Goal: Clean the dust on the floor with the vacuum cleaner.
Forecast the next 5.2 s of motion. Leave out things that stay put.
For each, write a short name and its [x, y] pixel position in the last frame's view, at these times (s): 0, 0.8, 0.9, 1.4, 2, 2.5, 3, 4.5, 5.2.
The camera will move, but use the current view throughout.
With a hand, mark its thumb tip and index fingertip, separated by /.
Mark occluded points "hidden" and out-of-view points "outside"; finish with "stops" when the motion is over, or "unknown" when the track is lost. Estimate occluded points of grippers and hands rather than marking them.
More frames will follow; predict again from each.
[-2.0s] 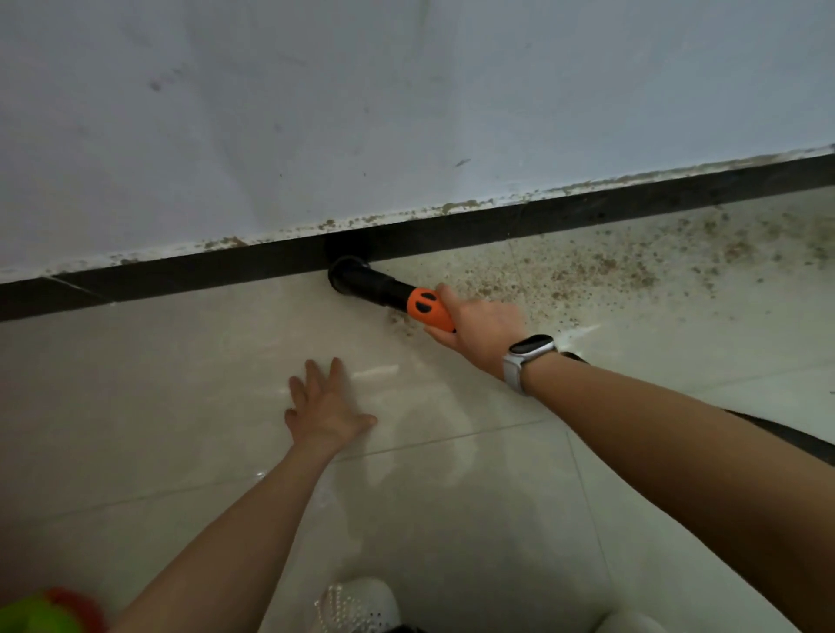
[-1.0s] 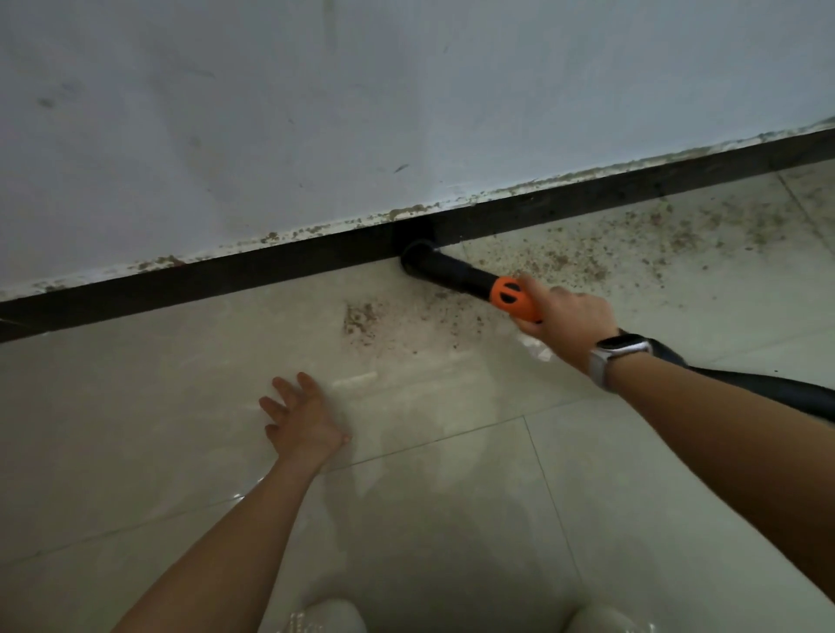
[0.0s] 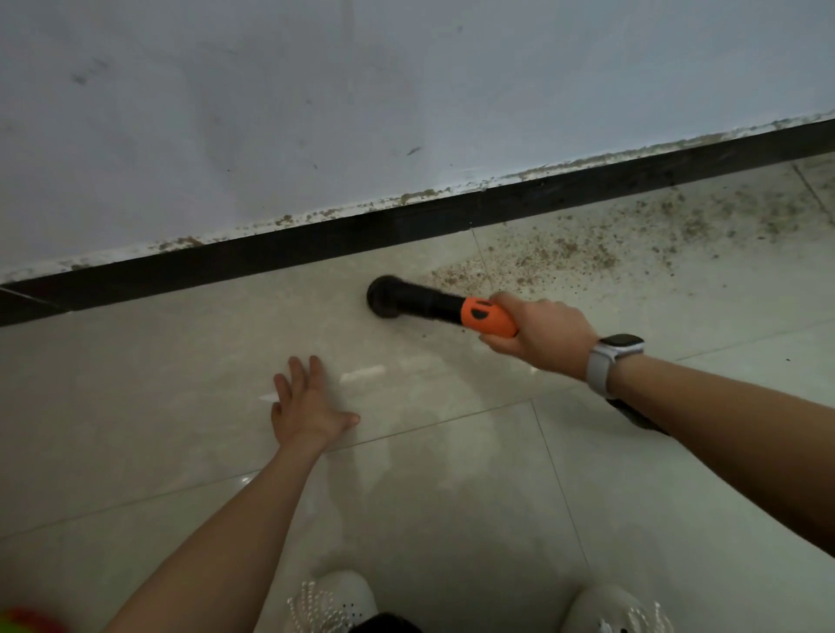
black and orange vacuum wand with brush nozzle and hose: [488, 317] [558, 350] [510, 384] [554, 416] [653, 452] [651, 426] [613, 355] [720, 410] [508, 357]
left hand: [356, 413]/[309, 353] [359, 409]/[314, 355] [363, 406]/[322, 358] [361, 411]/[321, 370] [433, 422]/[409, 368] [437, 423]/[425, 366] [434, 421]/[417, 362] [479, 412]/[462, 366] [476, 343]/[458, 357]
right hand: [478, 330]/[484, 301] [547, 358]/[554, 319] [503, 396]/[503, 353] [549, 429]/[536, 385] [642, 474]/[635, 430] [640, 439]/[644, 403] [597, 369]/[616, 349] [703, 427]/[723, 411] [496, 375]/[528, 354]

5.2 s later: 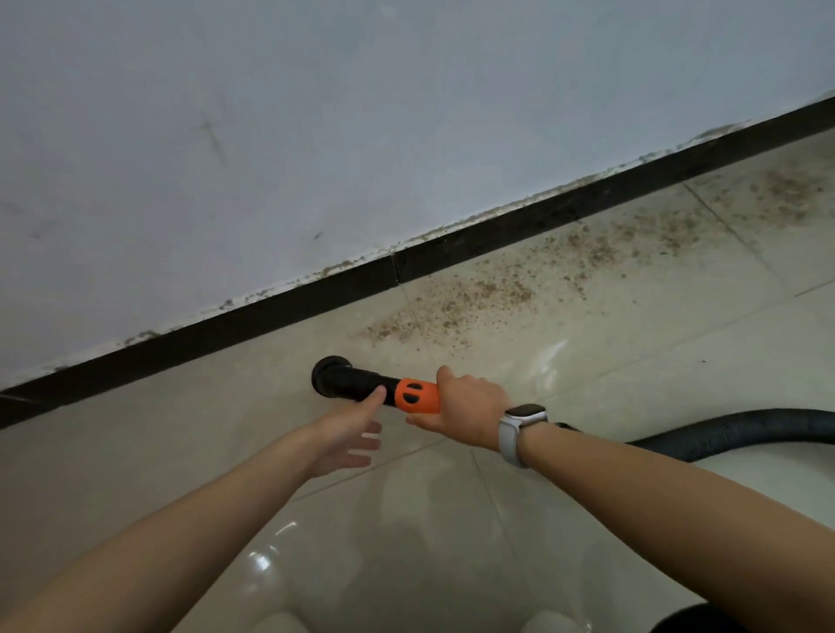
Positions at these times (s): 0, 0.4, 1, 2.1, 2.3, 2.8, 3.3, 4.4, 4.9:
black and orange vacuum wand with brush nozzle and hose: [417, 395] [362, 417] [377, 435] [393, 390] [412, 391] [447, 363] [467, 357] [388, 334] [475, 380]
left hand: [386, 387]/[383, 401] [332, 383]/[332, 394] [348, 395]/[324, 401] [373, 355]/[335, 363] [396, 356]/[357, 358] [396, 367]/[371, 358] [373, 444]/[329, 397] [356, 456]/[322, 408] [349, 449]/[319, 413]
right hand: [406, 414]/[437, 390] [417, 487]/[431, 461] [418, 487]/[440, 464] [403, 412]/[427, 433] [419, 415]/[443, 433] [458, 395]/[479, 380] [477, 389]/[503, 379] [402, 358]/[424, 352] [496, 404]/[519, 390]

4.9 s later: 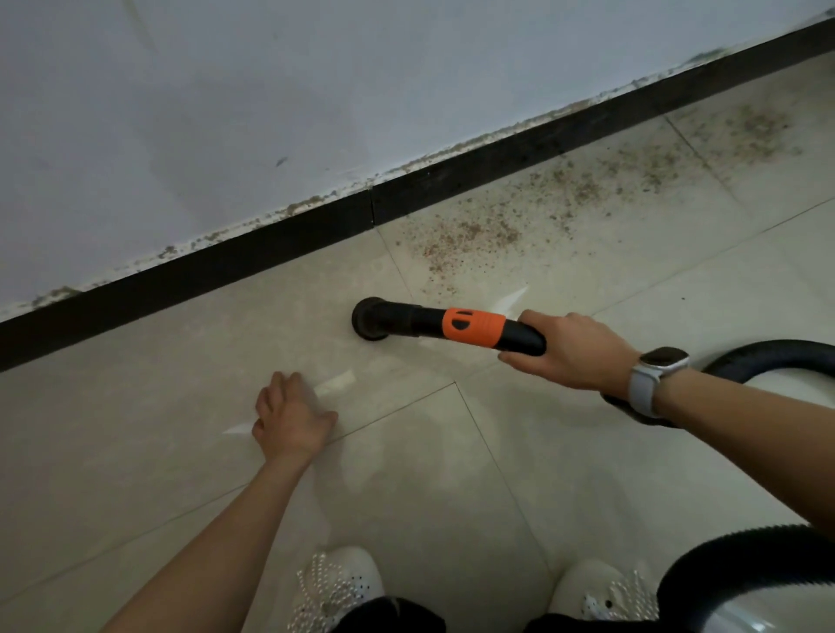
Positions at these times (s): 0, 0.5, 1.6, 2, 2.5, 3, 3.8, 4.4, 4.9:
black and orange vacuum wand with brush nozzle and hose: [474, 328] [450, 384] [477, 335] [486, 332] [544, 350] [506, 319] [463, 288] [473, 269] [541, 244]
left hand: [332, 410]/[294, 373] [304, 398]/[291, 382] [469, 308]/[449, 320] [474, 306]/[458, 317] [531, 322]/[502, 335] [494, 290]/[475, 306] [453, 257]/[425, 279] [460, 243]/[431, 264] [528, 209]/[510, 236]
right hand: [499, 351]/[520, 336] [485, 402]/[499, 378] [547, 369]/[562, 351] [533, 375]/[549, 353] [572, 375]/[586, 361] [537, 363]/[545, 348] [502, 306]/[506, 292] [509, 288]/[511, 277] [566, 266]/[575, 256]

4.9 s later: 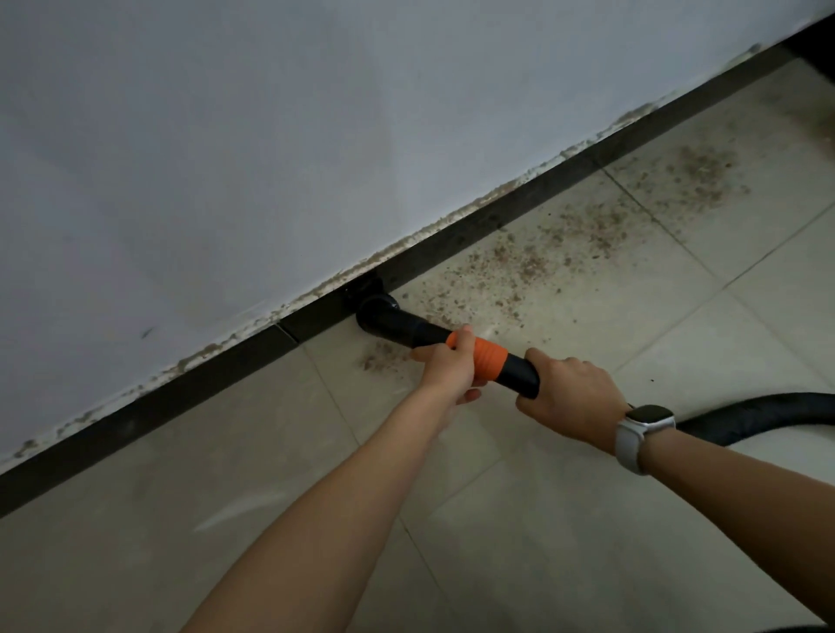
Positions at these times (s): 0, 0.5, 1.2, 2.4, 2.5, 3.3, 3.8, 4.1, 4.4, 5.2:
black and orange vacuum wand with brush nozzle and hose: [483, 358] [512, 345] [458, 444] [435, 450] [424, 444] [403, 472] [471, 467] [570, 416] [612, 436] [578, 460]
left hand: [462, 324]/[450, 344] [502, 308]/[473, 324] [441, 406]/[404, 418] [410, 414]/[414, 429] [400, 409]/[393, 418] [326, 518]/[234, 513] [368, 482]/[294, 441] [421, 488]/[364, 415] [415, 487]/[355, 416] [487, 467]/[489, 439]
right hand: [514, 381]/[523, 369] [544, 379]/[552, 366] [501, 480]/[506, 462] [467, 476]/[464, 445] [448, 465]/[452, 436] [427, 487]/[441, 457] [495, 477]/[506, 452] [590, 436]/[609, 419] [634, 453]/[654, 440] [565, 478]/[572, 432]

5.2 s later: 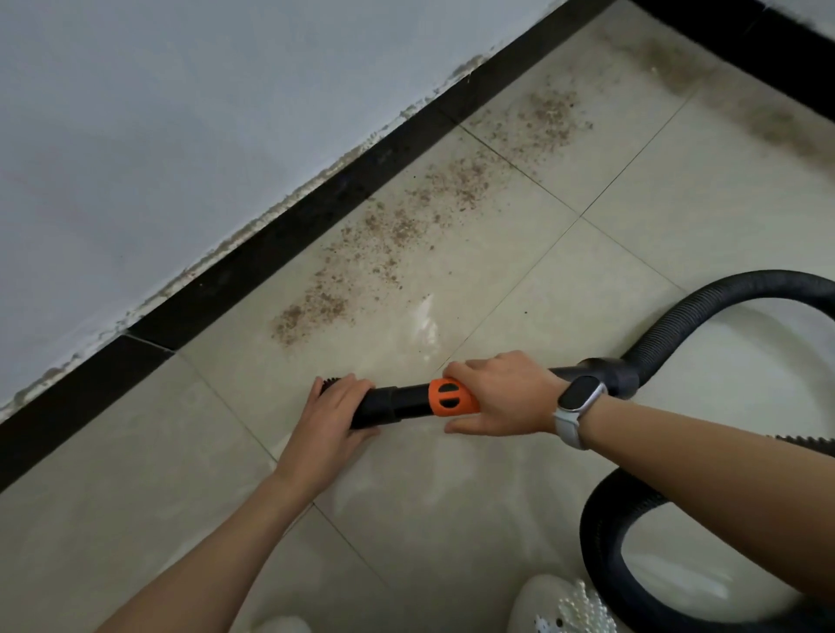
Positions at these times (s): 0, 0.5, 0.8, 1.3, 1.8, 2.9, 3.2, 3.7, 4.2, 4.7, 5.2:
black and orange vacuum wand with brush nozzle and hose: [454, 397] [516, 361] [572, 357] [525, 349] [600, 320] [554, 315] [478, 339] [405, 338] [415, 296] [410, 280] [441, 310]
left hand: [379, 425]/[375, 399] [405, 398]/[390, 348] [378, 414]/[331, 359] [378, 417]/[332, 364] [378, 416]/[333, 364] [378, 416]/[333, 360] [325, 426]/[293, 385] [295, 441]/[225, 398] [297, 445]/[232, 389] stops
right hand: [437, 415]/[443, 373] [453, 369]/[459, 336] [505, 364]/[511, 335] [454, 367]/[443, 321] [515, 347]/[516, 303] [482, 335]/[493, 317] [394, 377]/[410, 339] [314, 371]/[343, 344] [332, 331]/[360, 312] [329, 308]/[358, 292] [360, 344]/[384, 324]

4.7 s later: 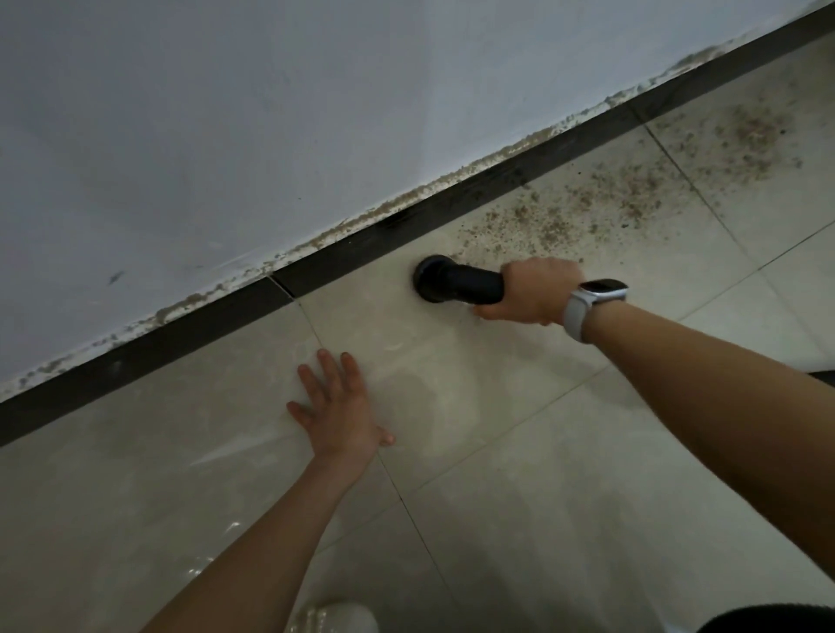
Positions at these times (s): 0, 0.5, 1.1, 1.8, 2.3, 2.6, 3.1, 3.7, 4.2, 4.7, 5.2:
black and orange vacuum wand with brush nozzle and hose: [568, 298] [595, 343] [618, 391] [681, 461] [685, 435] [670, 440] [653, 373] [645, 341] [617, 357] [678, 390] [659, 389]
left hand: [389, 432]/[341, 352] [389, 432]/[340, 352] [388, 428]/[337, 352] [516, 494]/[520, 430] [429, 464]/[429, 385] [434, 435]/[426, 370] [522, 374]/[523, 348] [486, 311]/[494, 265] [492, 339]/[493, 299] [489, 393]/[455, 327] [508, 410]/[464, 338]
right hand: [468, 303]/[497, 291] [491, 351]/[517, 334] [511, 391]/[533, 364] [585, 482]/[591, 452] [579, 457]/[586, 431] [567, 460]/[578, 431] [603, 393]/[623, 355] [655, 371]/[652, 308] [625, 386]/[625, 329] [681, 405]/[698, 382] [675, 406]/[683, 389]

